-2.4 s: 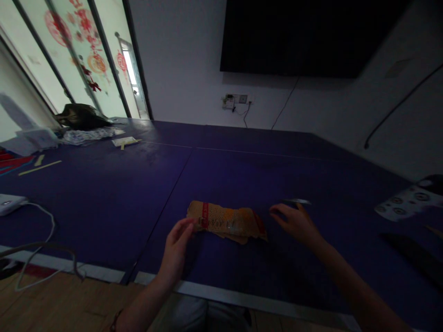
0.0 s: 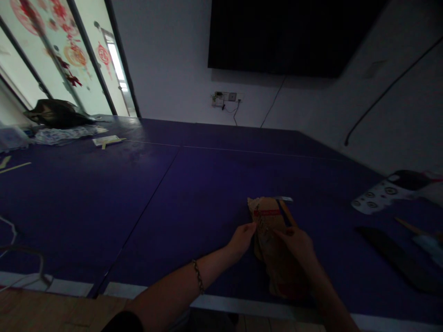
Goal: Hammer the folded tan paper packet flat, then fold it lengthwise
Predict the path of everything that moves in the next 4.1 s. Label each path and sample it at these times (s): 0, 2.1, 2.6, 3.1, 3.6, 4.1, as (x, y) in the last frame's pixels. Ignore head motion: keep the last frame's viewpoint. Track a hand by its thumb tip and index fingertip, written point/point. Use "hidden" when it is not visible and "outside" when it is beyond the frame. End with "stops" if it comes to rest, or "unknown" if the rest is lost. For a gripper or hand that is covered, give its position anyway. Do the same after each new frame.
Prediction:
folded tan paper packet: (276, 244) (280, 239) stops
left hand: (258, 222)/(267, 227) (265, 222)/(274, 230) (266, 221)/(275, 228) (253, 217)/(267, 219) (246, 217)/(258, 222) (211, 262)/(224, 235)
right hand: (275, 229)/(281, 235) (283, 291)/(283, 263) (283, 284)/(282, 260) (285, 279)/(284, 255) (288, 273)/(285, 251) (208, 271)/(202, 248)

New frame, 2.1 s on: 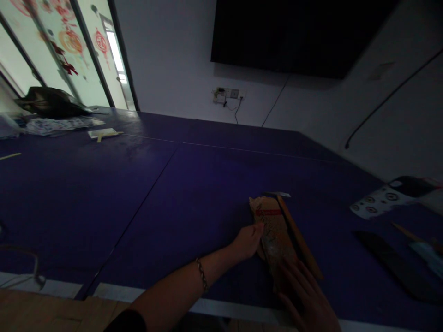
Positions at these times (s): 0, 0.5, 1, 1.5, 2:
left hand: (264, 224)/(272, 232) (265, 223)/(272, 230) (251, 218)/(265, 220) (244, 218)/(256, 223) (207, 265)/(222, 236)
right hand: (279, 294)/(280, 266) (279, 287)/(279, 262) (281, 282)/(281, 258) (284, 275)/(282, 254) (203, 273)/(198, 248)

